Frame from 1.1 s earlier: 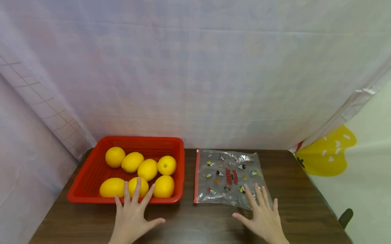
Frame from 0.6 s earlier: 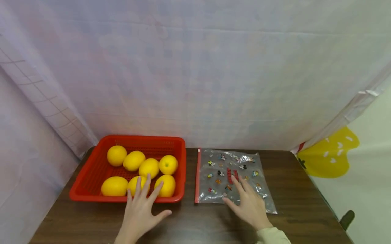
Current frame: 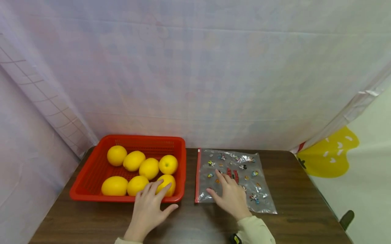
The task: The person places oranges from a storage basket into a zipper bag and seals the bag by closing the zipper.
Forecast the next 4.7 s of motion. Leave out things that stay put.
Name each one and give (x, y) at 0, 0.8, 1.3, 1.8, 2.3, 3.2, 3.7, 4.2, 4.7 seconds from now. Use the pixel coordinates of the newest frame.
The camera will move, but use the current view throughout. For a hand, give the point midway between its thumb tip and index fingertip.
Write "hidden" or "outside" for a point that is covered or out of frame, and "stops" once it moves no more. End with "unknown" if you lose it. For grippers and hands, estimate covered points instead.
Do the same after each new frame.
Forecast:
right hand: (216, 178) (205, 175) (203, 177) (201, 180) (205, 185) (212, 183) (217, 180) (222, 183) (224, 184)

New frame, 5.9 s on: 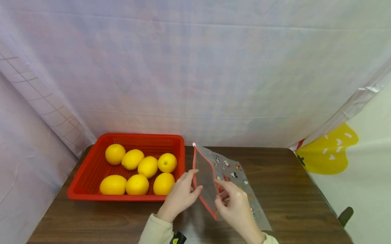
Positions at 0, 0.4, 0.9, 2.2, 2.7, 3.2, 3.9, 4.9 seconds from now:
left hand: (206, 177) (204, 180) (201, 181) (204, 176) (181, 173) (174, 174) (177, 178) (178, 181)
right hand: (222, 187) (222, 184) (239, 177) (238, 172) (235, 173) stops

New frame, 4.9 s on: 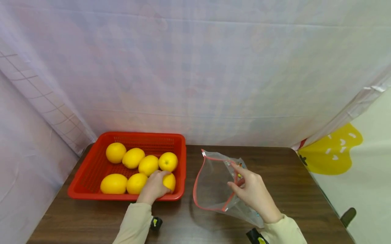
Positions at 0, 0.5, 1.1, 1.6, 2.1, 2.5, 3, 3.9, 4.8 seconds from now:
clear zipper bag with red rim and cartoon print: (224, 188) (224, 187) (224, 187) (225, 188) (224, 188) (224, 188) (226, 188) (227, 186) (230, 182)
yellow orange: (167, 182) (167, 182) (167, 178) (168, 174) (172, 172) (181, 173) (203, 182) (203, 183) (243, 197)
left hand: (179, 180) (178, 179) (177, 174) (177, 172) (182, 168) (190, 169) (211, 179) (212, 182) (195, 173)
right hand: (234, 172) (234, 172) (234, 172) (236, 172) (236, 171) (237, 171) (236, 171) (239, 168) (245, 160)

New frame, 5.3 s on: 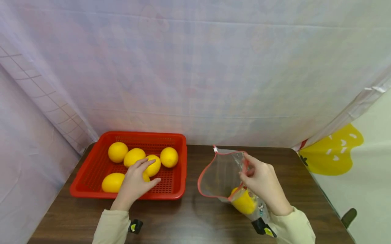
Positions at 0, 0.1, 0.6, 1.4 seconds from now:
left hand: (165, 169) (162, 169) (153, 171) (153, 175)

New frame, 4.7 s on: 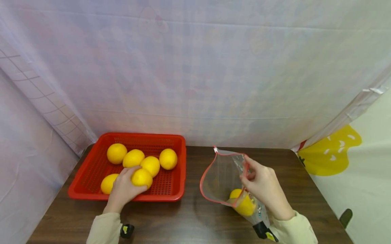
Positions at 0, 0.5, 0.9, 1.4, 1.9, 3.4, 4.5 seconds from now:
yellow orange: (243, 203) (242, 202) (242, 203) (242, 203) (243, 202) (250, 203) (251, 204)
yellow orange: (142, 179) (147, 173) (168, 169) (195, 169) (217, 177) (228, 192) (228, 190)
left hand: (152, 174) (156, 168) (176, 166) (201, 167) (222, 175) (201, 166) (135, 167)

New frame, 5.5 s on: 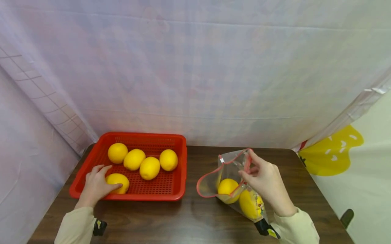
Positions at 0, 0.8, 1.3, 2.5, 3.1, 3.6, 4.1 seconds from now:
yellow orange: (117, 184) (117, 184) (117, 183) (117, 184) (119, 182) (119, 179) (119, 174)

